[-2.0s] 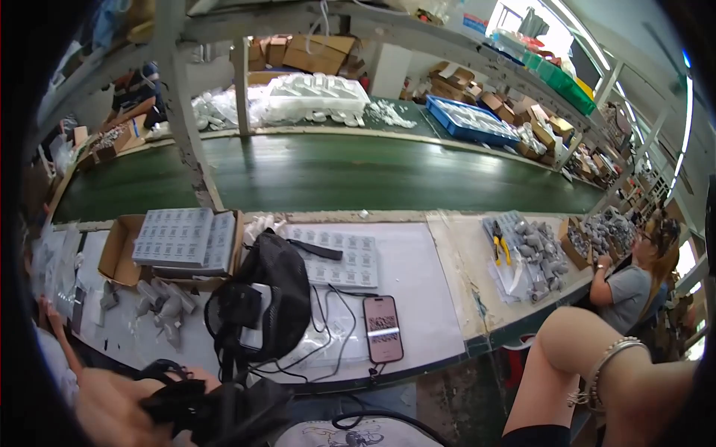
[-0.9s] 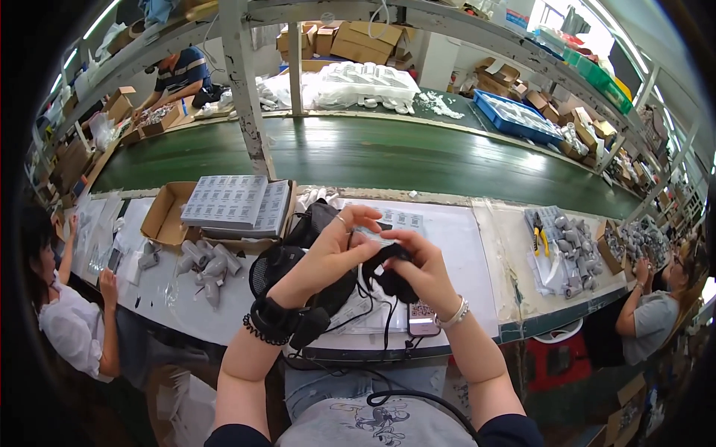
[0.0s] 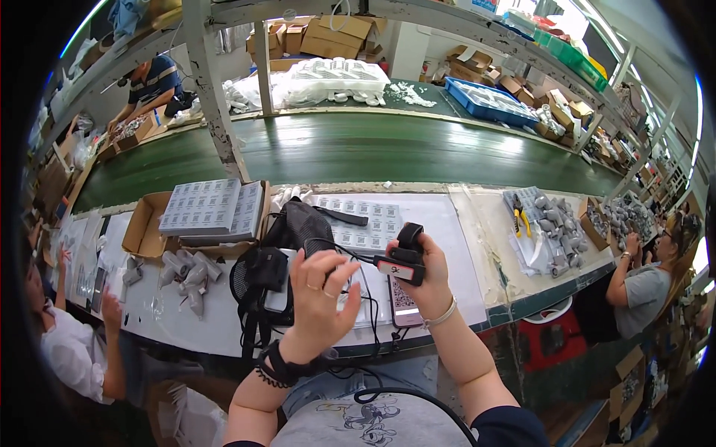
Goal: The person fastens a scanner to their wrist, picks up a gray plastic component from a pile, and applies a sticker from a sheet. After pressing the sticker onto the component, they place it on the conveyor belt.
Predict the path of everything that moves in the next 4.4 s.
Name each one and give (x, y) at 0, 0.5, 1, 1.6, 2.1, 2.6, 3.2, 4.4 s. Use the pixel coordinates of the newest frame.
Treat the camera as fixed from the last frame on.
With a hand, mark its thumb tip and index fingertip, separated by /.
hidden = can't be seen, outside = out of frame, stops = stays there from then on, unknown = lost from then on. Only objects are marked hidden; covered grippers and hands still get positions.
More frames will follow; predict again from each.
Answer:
black scanner with strap: (403, 259) (382, 268) (358, 239) (347, 241) (375, 197) (383, 179) (390, 173) (398, 179)
left hand: (351, 289)/(354, 266) (353, 281)/(351, 252) (357, 274)/(376, 285) (345, 270)/(379, 285) (367, 290)/(363, 273) (385, 264)/(383, 245) (385, 267)/(391, 242) (401, 302)/(412, 283)
right hand: (418, 232)/(402, 226) (407, 236)/(398, 238) (393, 249)/(387, 227) (366, 239)/(362, 209) (384, 204)/(393, 173) (382, 194)/(386, 165) (403, 180)/(408, 157) (408, 190)/(408, 172)

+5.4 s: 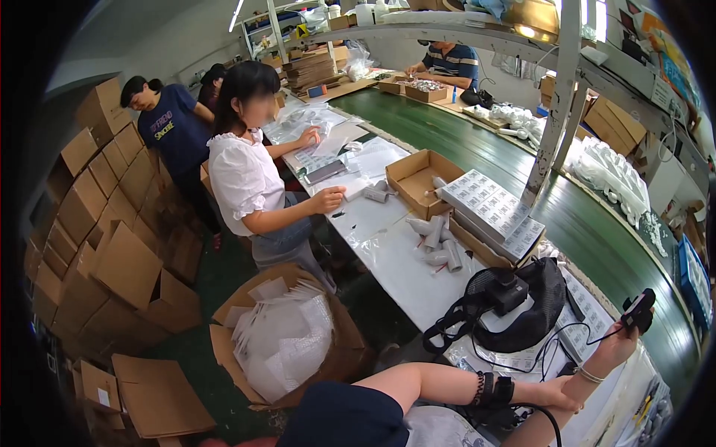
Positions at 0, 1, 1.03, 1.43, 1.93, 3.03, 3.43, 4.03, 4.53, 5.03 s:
black scanner with strap: (639, 312) (633, 309) (633, 309) (631, 317) (584, 311) (548, 366) (538, 373) (524, 390) (519, 406) (535, 413)
left hand: (572, 411)/(591, 388) (574, 408)/(579, 398) (573, 408)/(578, 398) (557, 408)/(559, 398) (574, 344)/(586, 294) (542, 374)/(551, 343) (539, 351)/(562, 335) (530, 367)/(537, 365) (522, 375)/(529, 372) (530, 369)/(535, 370)
right hand: (638, 323)/(651, 307) (631, 322)/(645, 308) (631, 321)/(645, 307) (631, 326)/(644, 311) (592, 320)/(610, 295) (597, 366)/(583, 318) (529, 396)/(530, 366) (500, 394)/(507, 384) (517, 417)/(501, 419) (566, 401)/(549, 419)

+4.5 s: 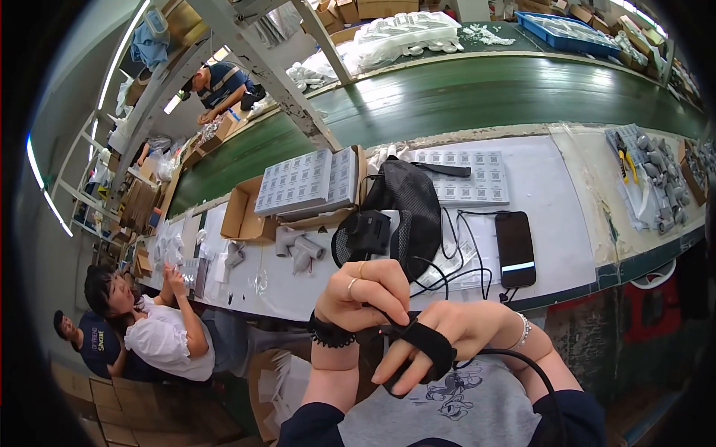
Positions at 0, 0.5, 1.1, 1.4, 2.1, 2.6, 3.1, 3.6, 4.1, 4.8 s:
black scanner with strap: (420, 355) (454, 343) (460, 313) (458, 302) (466, 301) (474, 300) (473, 306) (490, 297) (515, 275) (492, 278)
left hand: (396, 324)/(398, 319) (410, 304)/(410, 306) (436, 299)/(430, 285) (437, 295)/(428, 283) (439, 282)/(431, 276) (446, 279)/(442, 263) (448, 267)/(443, 266) (441, 250)/(444, 252) (463, 242)/(464, 245) (470, 235)/(482, 244)
right hand: (424, 370)/(407, 383) (481, 305)/(482, 333) (487, 257)/(491, 302) (480, 246)/(491, 288) (493, 247)/(502, 292) (498, 247)/(508, 289) (497, 255)/(503, 296) (506, 249)/(511, 267) (523, 239)/(500, 205) (489, 252)/(501, 192)

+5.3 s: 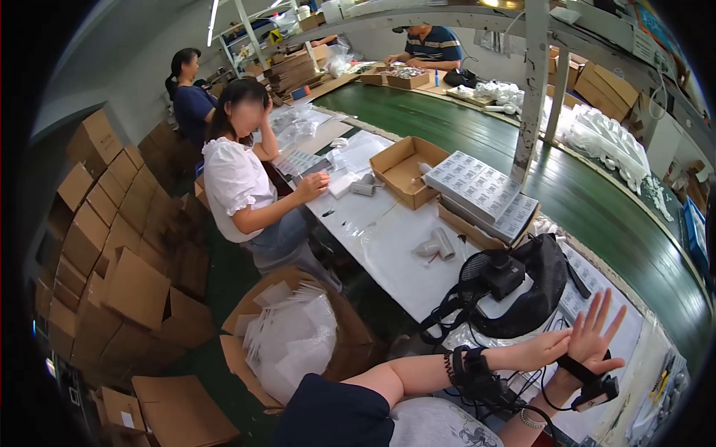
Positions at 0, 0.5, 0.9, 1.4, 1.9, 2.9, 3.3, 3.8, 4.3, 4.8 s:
black scanner with strap: (593, 388) (583, 390) (579, 389) (569, 392) (598, 389) (591, 381) (568, 369) (552, 371) (540, 377) (529, 372)
left hand: (569, 338)/(573, 340) (571, 342)/(576, 350) (569, 346)/(572, 355) (579, 354)/(575, 365) (574, 367)/(573, 370) (561, 392)/(574, 365) (564, 371)/(579, 341) (551, 382)/(563, 348) (541, 388)/(550, 357) (532, 384)/(541, 349)
right hand: (622, 362)/(622, 298) (616, 369)/(626, 303) (603, 364)/(630, 302) (608, 346)/(639, 297) (643, 329)/(647, 314) (636, 318)/(631, 302) (618, 290)/(605, 276) (617, 283)/(604, 269) (613, 285)/(608, 276) (585, 268)/(570, 260)

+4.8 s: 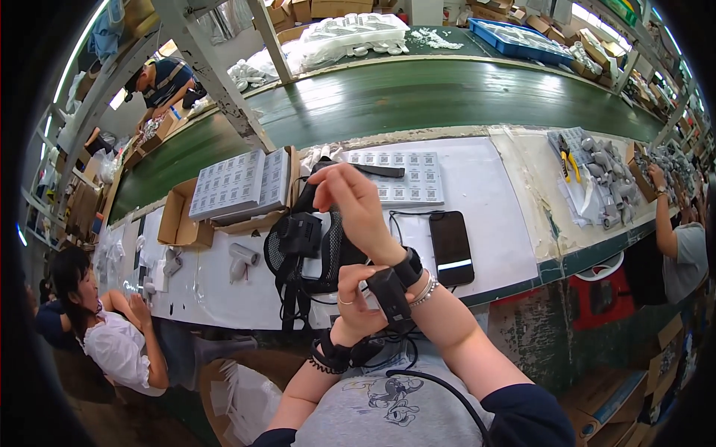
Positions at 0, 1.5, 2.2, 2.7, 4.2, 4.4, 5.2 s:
black scanner with strap: (389, 295) (404, 303) (429, 298) (440, 298) (411, 337) (411, 339) hidden
left hand: (410, 297)/(372, 271) (419, 309)/(386, 282) (395, 292)/(393, 284) (386, 280)/(391, 282) (421, 276)/(425, 279) (424, 275)/(433, 280) (305, 179)/(334, 177)
right hand: (338, 171)/(318, 179) (371, 149)/(347, 157) (386, 152)/(379, 149) (386, 148)/(380, 149) (339, 196)/(323, 217) (338, 200)/(323, 221) (415, 204)/(397, 215)

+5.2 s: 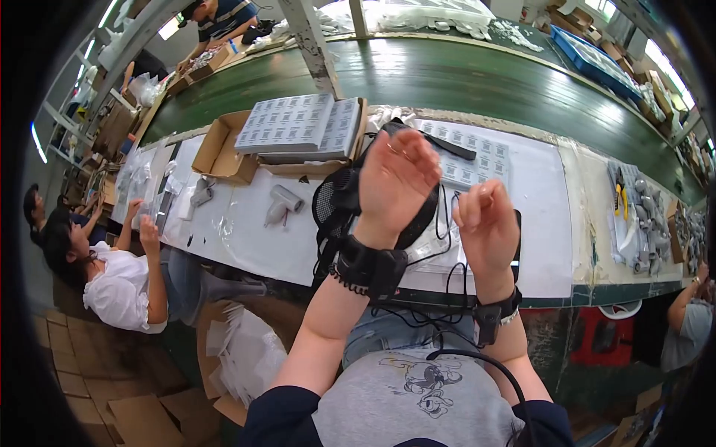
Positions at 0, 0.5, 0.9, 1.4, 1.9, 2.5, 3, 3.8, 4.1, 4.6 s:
left hand: (391, 133)/(426, 140) (360, 107)/(377, 107) (411, 119)/(432, 134) (361, 99)/(369, 108) (372, 105)/(377, 113) (476, 233)/(471, 223) (475, 247)/(468, 235) (368, 242)/(361, 233) (375, 256)/(371, 250) (314, 197)/(309, 186)
right hand: (503, 192)/(486, 198) (377, 271)/(358, 224) (388, 279)/(362, 221) (391, 255)/(361, 222) (378, 261)/(362, 238) (472, 257)/(476, 238) (399, 313)/(391, 306) (464, 257)/(457, 241) (407, 239)/(386, 222) (411, 208)/(398, 199)

